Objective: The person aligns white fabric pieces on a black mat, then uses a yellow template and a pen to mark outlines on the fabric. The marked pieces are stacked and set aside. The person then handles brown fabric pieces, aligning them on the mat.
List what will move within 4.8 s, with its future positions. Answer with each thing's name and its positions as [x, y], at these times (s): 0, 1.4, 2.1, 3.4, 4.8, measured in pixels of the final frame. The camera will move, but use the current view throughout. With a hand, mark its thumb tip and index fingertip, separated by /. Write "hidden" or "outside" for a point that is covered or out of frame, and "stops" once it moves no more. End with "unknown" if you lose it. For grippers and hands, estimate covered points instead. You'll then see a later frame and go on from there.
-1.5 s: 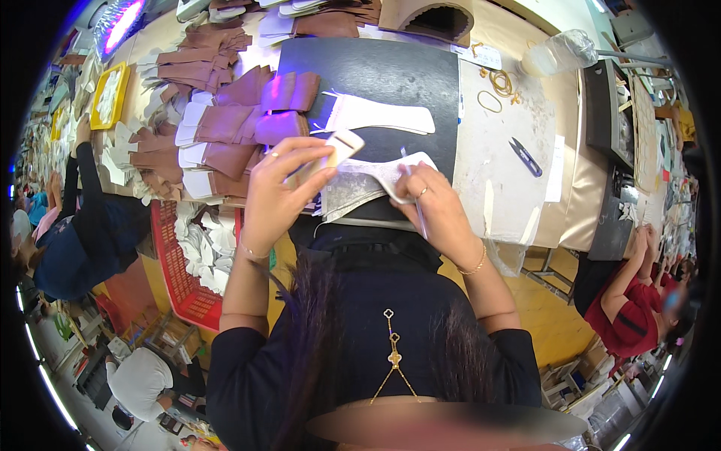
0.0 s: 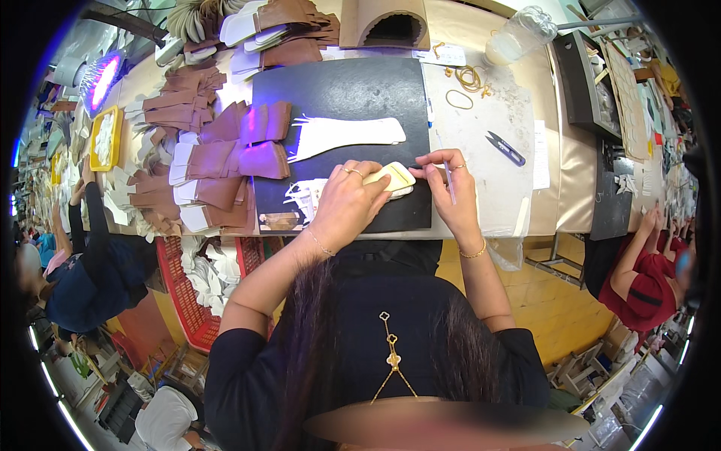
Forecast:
yellow template: [385, 180] [316, 166] [358, 192] [378, 187] [306, 171]
thin pen: [449, 184] [411, 174] [400, 237] [460, 191] [410, 172]
white fabric piece: [315, 196] [315, 196] [351, 246] [345, 136] [345, 136]
left hand: [385, 195]/[387, 179] [321, 184]/[313, 165] [357, 204]/[360, 180] [379, 203]/[379, 191] [314, 184]/[305, 165]
right hand: [431, 163]/[427, 156] [396, 183]/[402, 160] [394, 264]/[407, 261] [438, 163]/[431, 147] [391, 190]/[395, 175]

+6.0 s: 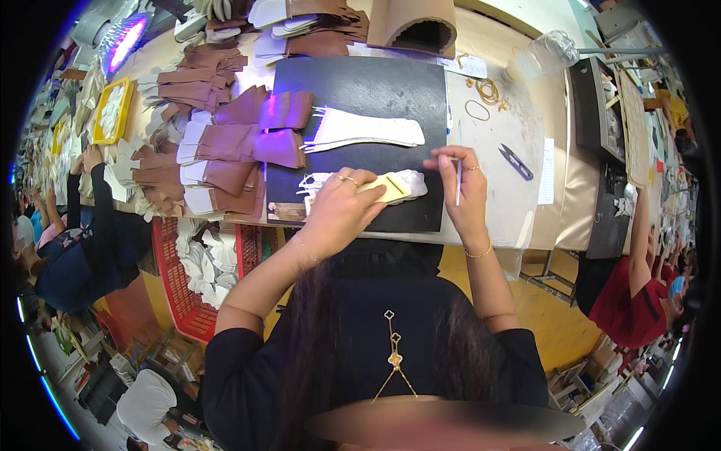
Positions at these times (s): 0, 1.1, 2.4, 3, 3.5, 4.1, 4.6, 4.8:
yellow template: [383, 188] [395, 185] [361, 179] [366, 193] [394, 184] [394, 185] [395, 185] [353, 154]
thin pen: [458, 182] [448, 212] [434, 225] [430, 142] [467, 188] [448, 202] [455, 204] [432, 181]
white fabric piece: [410, 184] [410, 184] [364, 217] [360, 128] [367, 129] stops
left hand: [378, 206]/[380, 189] [396, 203]/[398, 188] [362, 190]/[362, 172] [363, 211]/[363, 193] [392, 201]/[395, 187] [396, 200]/[398, 188] [392, 199]/[396, 185] [352, 172]/[350, 157]
right hand: [440, 157]/[439, 152] [421, 191]/[420, 193] [411, 226]/[418, 221] [409, 130]/[419, 114] [450, 163]/[450, 157] [417, 187]/[417, 182] [421, 198]/[430, 178] [412, 186]/[416, 162]

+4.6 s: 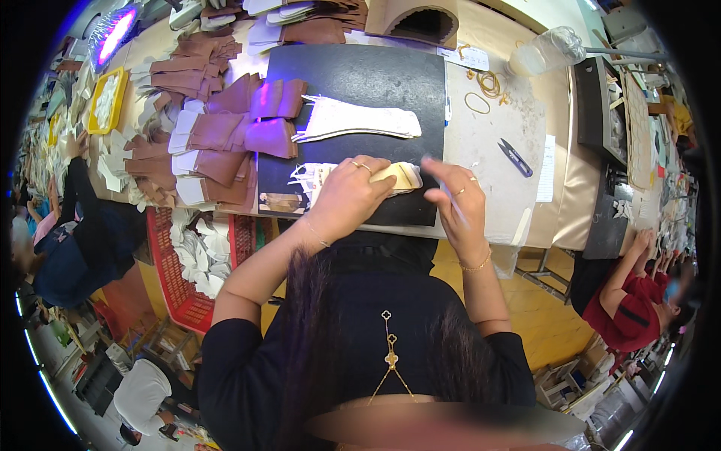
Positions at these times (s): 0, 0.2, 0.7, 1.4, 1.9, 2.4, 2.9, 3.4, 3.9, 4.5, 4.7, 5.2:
yellow template: [390, 177] [347, 144] [314, 147] [271, 141] [379, 182] [385, 181] [388, 179] [335, 163] [347, 173] [359, 185] [374, 180] [394, 176]
thin pen: [451, 198] [428, 174] [416, 221] [424, 123] [464, 184] [455, 199] [427, 206] [415, 177] [451, 222] [446, 146] [447, 167] [456, 181]
white fabric piece: [315, 180] [315, 180] [349, 198] [353, 118] [359, 119] [359, 119] [359, 119] [359, 119] [359, 119] hidden hidden hidden
white fabric piece: hidden hidden [323, 179] [323, 179] [323, 179] [323, 179] [323, 179] [323, 179] [357, 246] [358, 121] stops
left hand: [386, 191]/[391, 177] [345, 163]/[343, 148] [308, 163]/[309, 141] [274, 157]/[269, 137] [377, 201]/[380, 187] [381, 200]/[384, 185] [381, 200]/[384, 185] [342, 177]/[337, 153] [349, 186]/[345, 158] [359, 203]/[360, 182] [371, 196]/[376, 178] [391, 192]/[397, 177]
right hand: [416, 191]/[425, 171] [407, 178]/[412, 154] [393, 229]/[397, 224] [392, 118]/[408, 102] [441, 161]/[446, 146] [424, 180]/[420, 169] [404, 194]/[406, 188] [394, 190]/[396, 163] [407, 219]/[415, 215] [425, 147]/[428, 130] [430, 164]/[431, 151] [444, 173]/[441, 160]

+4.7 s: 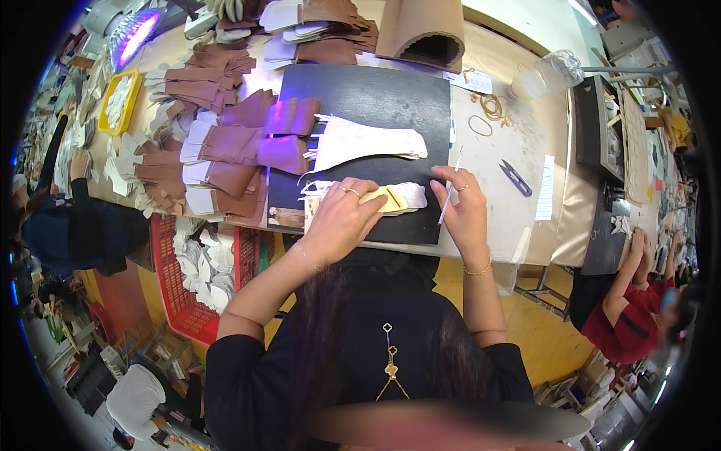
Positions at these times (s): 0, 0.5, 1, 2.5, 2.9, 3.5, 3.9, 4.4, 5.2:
yellow template: [381, 198] [400, 196] [399, 195] [319, 171] [349, 188] [370, 202] [395, 199] [396, 198] [374, 186]
thin pen: [451, 187] [459, 200] [446, 217] [430, 205] [405, 264] [443, 166] [467, 191] [450, 223] [437, 210]
white fabric piece: [410, 197] [410, 197] [410, 197] [370, 198] [349, 261] [367, 141] stops
left hand: [377, 215]/[383, 196] [397, 211]/[403, 196] [398, 211]/[405, 196] [328, 181]/[322, 157] [350, 202]/[348, 181] [371, 216]/[373, 202] [396, 215]/[399, 203] [392, 215]/[399, 204] [371, 201]/[374, 188]
right hand: [435, 184]/[436, 171] [447, 193]/[445, 181] [422, 202]/[421, 195] [412, 209]/[417, 203] [392, 284]/[399, 279] [427, 155]/[433, 142] [448, 182]/[452, 173] [428, 203]/[424, 200] [415, 205]/[422, 188]

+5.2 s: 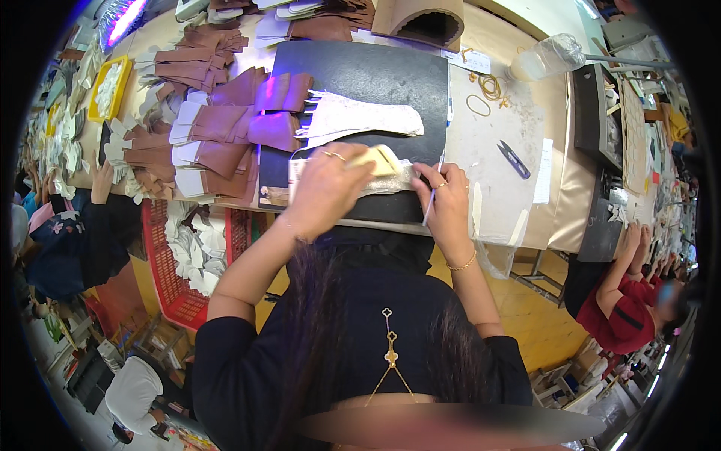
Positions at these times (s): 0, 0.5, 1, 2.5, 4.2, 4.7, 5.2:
yellow template: [370, 163] [305, 140] [242, 125] [324, 179] [385, 183] [396, 176] [397, 176]
thin pen: [434, 189] [414, 232] [421, 134] hidden [450, 204] [450, 201] [443, 202]
white fabric piece: [386, 183] [356, 195] [360, 104] [355, 117] stops
left hand: [366, 179]/[369, 166] [306, 152]/[302, 134] [237, 147]/[234, 127] [325, 199]/[326, 161] [381, 201]/[385, 185] [392, 195]/[395, 181] [394, 195]/[398, 181]
right hand: [411, 184]/[418, 166] [385, 230]/[393, 221] [400, 121]/[416, 100] [354, 142]/[352, 94] [438, 184]/[439, 165] [442, 179]/[437, 161] [421, 185]/[421, 179]

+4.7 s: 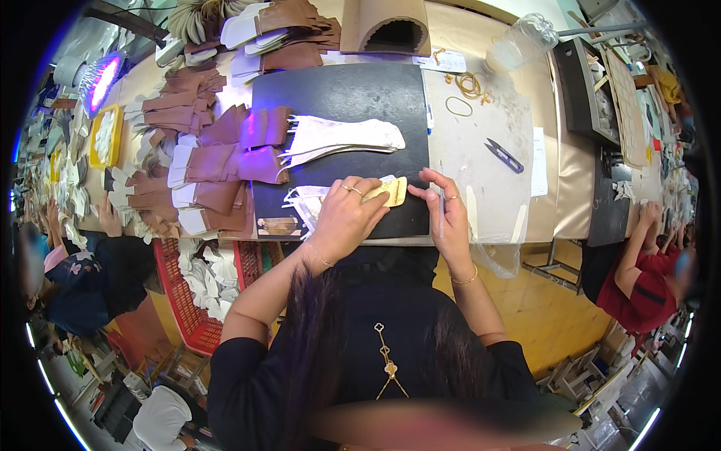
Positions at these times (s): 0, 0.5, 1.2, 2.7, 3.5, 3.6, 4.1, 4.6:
yellow template: [385, 192] [386, 192] [385, 191] [360, 198] [372, 196] [372, 196] [371, 196] [317, 176]
thin pen: [442, 209] [434, 211] [437, 201] [424, 152] [440, 199] [434, 202] [396, 231] [404, 191]
left hand: [384, 211]/[384, 197] [386, 210]/[388, 196] [383, 207]/[384, 194] [360, 217]/[361, 201] [371, 213]/[374, 200] [371, 213]/[374, 200] [370, 213]/[375, 201] [318, 198]/[314, 179]
right hand: [430, 188]/[423, 170] [410, 198]/[409, 192] [413, 196]/[416, 184] [405, 138]/[418, 129] [418, 179]/[409, 177] [410, 186]/[401, 187] [378, 215]/[383, 212] [389, 200]/[391, 183]

